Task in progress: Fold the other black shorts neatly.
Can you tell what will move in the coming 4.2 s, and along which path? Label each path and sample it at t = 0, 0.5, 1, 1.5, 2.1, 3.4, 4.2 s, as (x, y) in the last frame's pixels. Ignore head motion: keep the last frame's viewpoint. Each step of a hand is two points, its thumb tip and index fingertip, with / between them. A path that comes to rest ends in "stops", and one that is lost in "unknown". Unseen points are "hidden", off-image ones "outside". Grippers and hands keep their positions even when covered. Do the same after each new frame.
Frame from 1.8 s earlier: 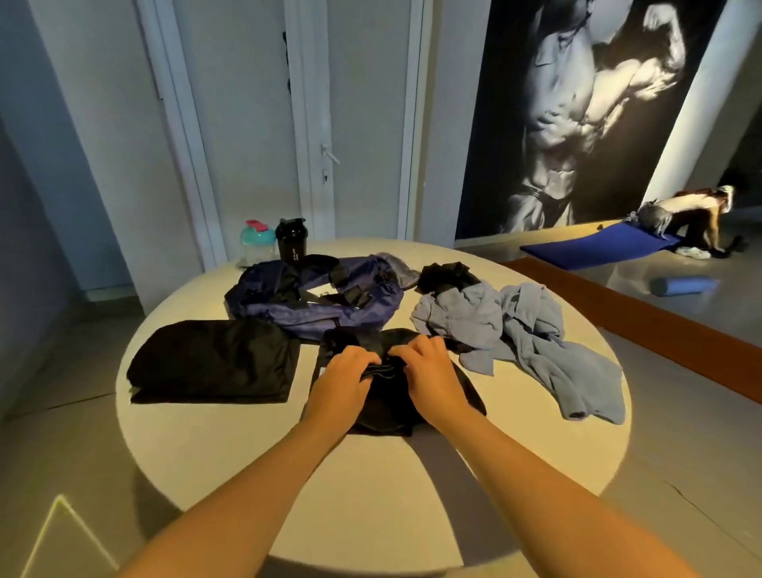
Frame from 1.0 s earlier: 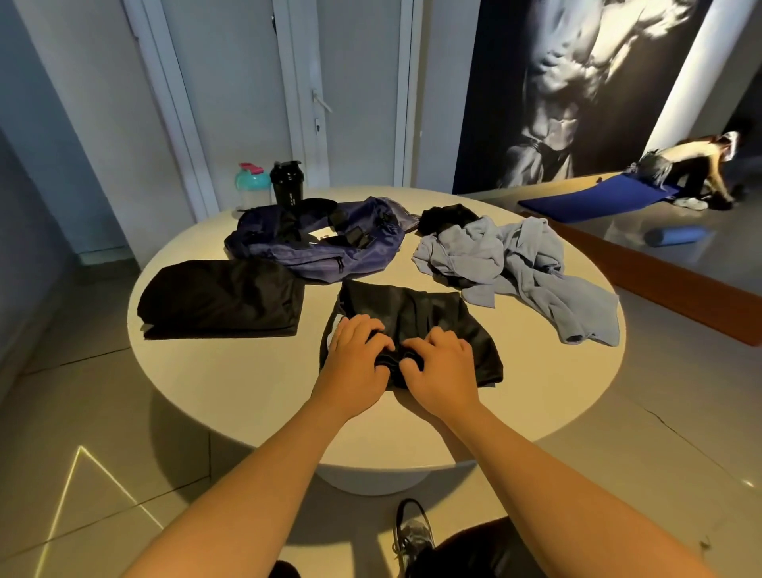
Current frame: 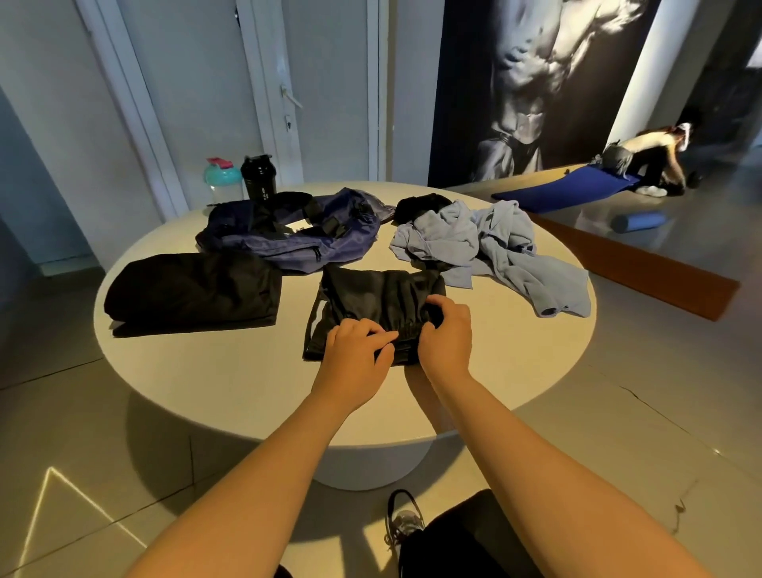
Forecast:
black shorts: (381, 307) (359, 299) (357, 305) (366, 311) (380, 320) (386, 334) (392, 340)
left hand: (387, 342)/(393, 330) (341, 309)/(344, 295) (335, 328)/(347, 304) (376, 335)/(383, 323) (353, 341)/(363, 308) (364, 342)/(347, 312) (358, 350)/(339, 327)
right hand: (435, 326)/(430, 297) (367, 303)/(381, 281) (374, 324)/(366, 313) (404, 324)/(386, 321) (408, 341)/(393, 330) (407, 333)/(417, 306) (430, 346)/(430, 326)

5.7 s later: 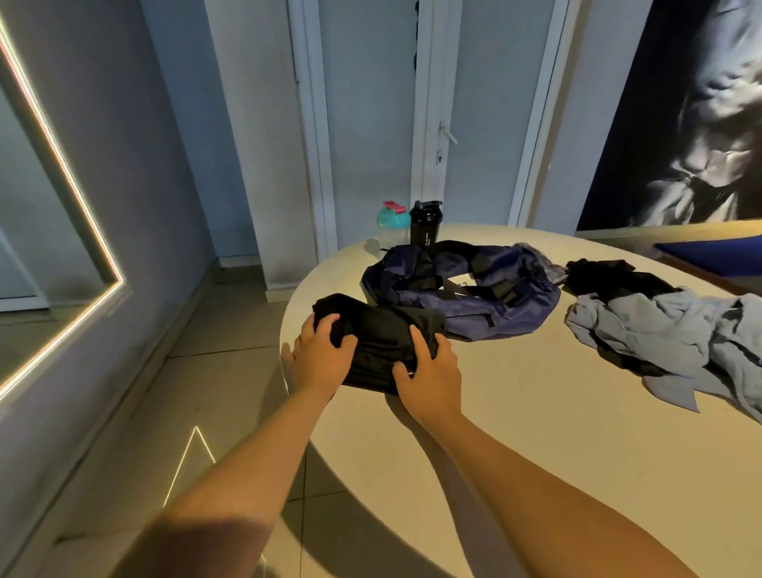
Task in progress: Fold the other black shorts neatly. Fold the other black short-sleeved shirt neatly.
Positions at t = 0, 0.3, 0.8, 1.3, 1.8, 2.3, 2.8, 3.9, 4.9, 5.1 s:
black short-sleeved shirt with white stripes: (617, 280) (617, 280) (617, 280) (617, 280) (617, 280) (617, 280) (617, 280) (633, 303) (614, 371) (589, 435)
light blue-grey garment: (649, 334) (649, 334) (649, 334) (649, 334) (649, 334) (666, 330) (647, 334) (694, 361) (741, 377) (715, 392)
left hand: (349, 336)/(339, 317) (354, 339)/(358, 312) (365, 352)/(357, 341) (391, 361)/(398, 345) (549, 390)/(550, 366) (622, 314)/(619, 298) (636, 309)/(631, 303) (665, 352)/(643, 327) (599, 402)/(597, 416) (606, 455)/(575, 470)
right hand: (399, 362)/(416, 329) (399, 365)/(417, 331) (409, 359)/(410, 339) (427, 369)/(427, 345) (605, 384)/(592, 367) (666, 309)/(664, 286) (652, 328)/(652, 315) (684, 373)/(672, 357) (677, 411)/(679, 392) (674, 427)/(669, 411)

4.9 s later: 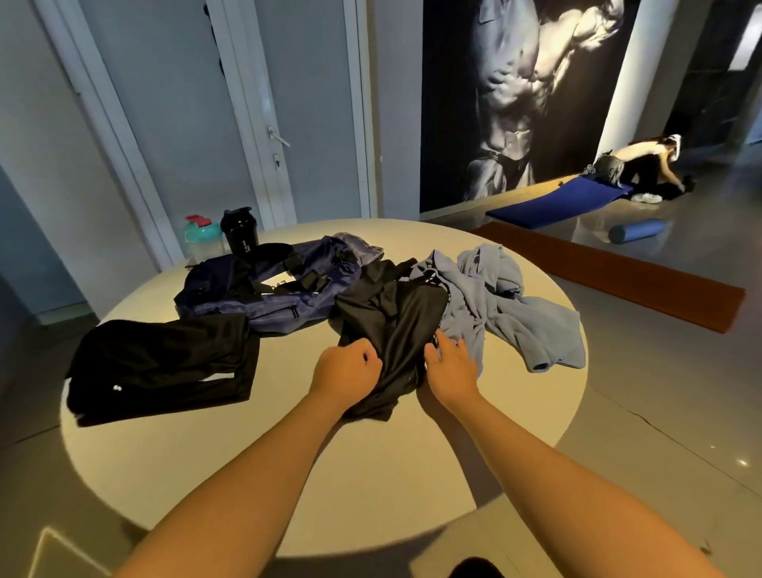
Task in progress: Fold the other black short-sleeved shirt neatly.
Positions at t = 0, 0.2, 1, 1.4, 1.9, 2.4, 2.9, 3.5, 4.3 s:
black short-sleeved shirt with white stripes: (387, 328) (368, 386) (351, 428) (359, 417) (367, 413) (353, 441) (387, 396) (418, 409) (386, 410)
light blue-grey garment: (458, 307) (432, 324) stops
left hand: (369, 357)/(367, 370) (370, 399)/(342, 421) (288, 428)/(284, 417) (333, 444)/(324, 417) (367, 467)/(366, 437) (295, 440)/(317, 443) (318, 410)/(327, 405) (383, 463)/(364, 437) (322, 404)/(335, 387)
right hand: (429, 345)/(436, 330) (416, 359)/(422, 347) (411, 427)/(407, 411) (413, 429)/(402, 415) (397, 442)/(392, 418) (391, 456)/(377, 447) (466, 360)/(467, 344) (392, 455)/(395, 417) (412, 449)/(418, 437)

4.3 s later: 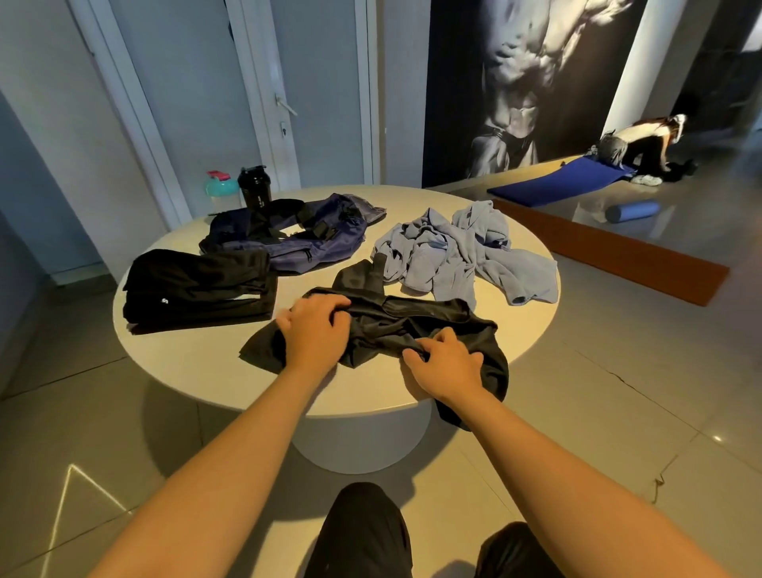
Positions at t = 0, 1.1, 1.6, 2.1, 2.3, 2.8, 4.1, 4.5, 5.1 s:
black short-sleeved shirt with white stripes: (387, 328) (400, 377) (429, 374) (412, 385) (400, 399) (361, 417) (349, 393) (368, 393) (372, 390)
left hand: (337, 310)/(347, 299) (383, 340)/(392, 320) (427, 330)/(427, 330) (397, 341)/(394, 336) (384, 356)/(372, 371) (310, 312)/(318, 299) (390, 331)/(388, 317) (410, 332)/(409, 311) (395, 328)/(385, 305)
right hand: (407, 347)/(413, 344) (423, 324)/(415, 319) (471, 309)/(455, 310) (431, 355)/(424, 333) (428, 349)/(409, 345) (431, 323)/(409, 310) (415, 326)/(419, 311) (421, 338)/(415, 326) (438, 300)/(429, 304)

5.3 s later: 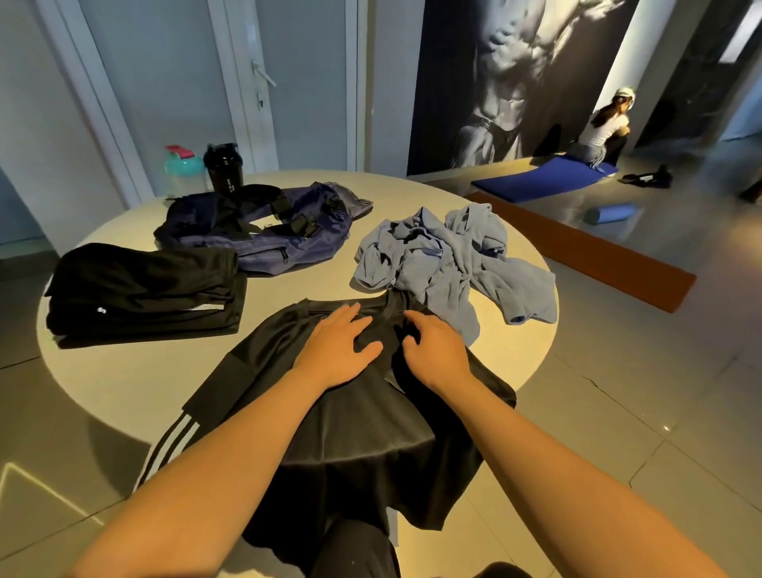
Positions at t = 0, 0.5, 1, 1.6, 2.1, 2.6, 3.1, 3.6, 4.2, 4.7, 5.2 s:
black short-sleeved shirt with white stripes: (355, 417) (357, 422) (350, 426) (339, 425) (344, 430) (349, 434) (353, 428) (356, 427) (363, 424) (356, 322) (366, 387)
left hand: (378, 339)/(371, 315) (364, 368)/(356, 340) (285, 368)/(280, 349) (197, 353)/(204, 324) (213, 373)/(187, 369) (278, 338)/(283, 319) (285, 374)/(277, 350) (300, 354)/(319, 337) (330, 339)/(323, 324) (296, 201)/(302, 187) (301, 363)/(307, 340)
right hand: (407, 334)/(407, 311) (385, 345)/(386, 321) (303, 375)/(304, 350) (300, 393)/(296, 362) (298, 392)/(297, 362) (310, 361)/(311, 350) (322, 372)/(316, 356) (368, 356)/(356, 358) (411, 339)/(403, 313) (412, 207)/(397, 186) (431, 346)/(416, 312)

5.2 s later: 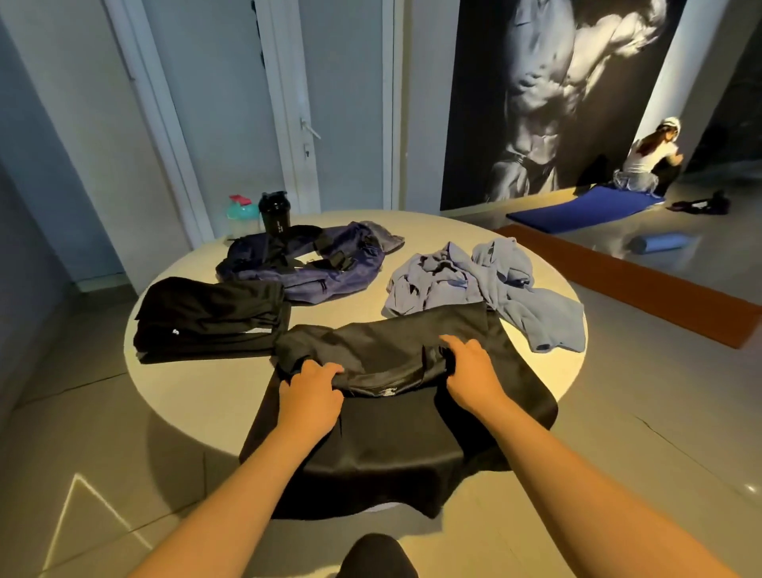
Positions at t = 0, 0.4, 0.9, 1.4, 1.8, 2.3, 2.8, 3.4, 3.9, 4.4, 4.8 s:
black short-sleeved shirt with white stripes: (393, 408) (385, 402) (385, 386) (389, 398) (391, 413) (395, 417) (391, 412) (383, 358) (390, 365) (401, 379) (405, 385)
left hand: (335, 383)/(340, 362) (328, 374)/(337, 360) (328, 356)/(336, 343) (333, 402)/(336, 390) (351, 457)/(337, 451) (358, 374)/(346, 405) (340, 345)/(332, 328) (341, 341)/(339, 321) (347, 374)/(347, 363) (378, 427)/(377, 418) (372, 432)/(378, 428)
right hand: (455, 370)/(440, 338) (448, 379)/(435, 371) (437, 354)/(429, 345) (451, 412)/(445, 404) (477, 429)/(454, 432) (455, 371)/(463, 404) (437, 339)/(428, 331) (407, 341)/(408, 319) (412, 385)/(405, 374) (433, 417)/(420, 408) (444, 419)/(438, 433)

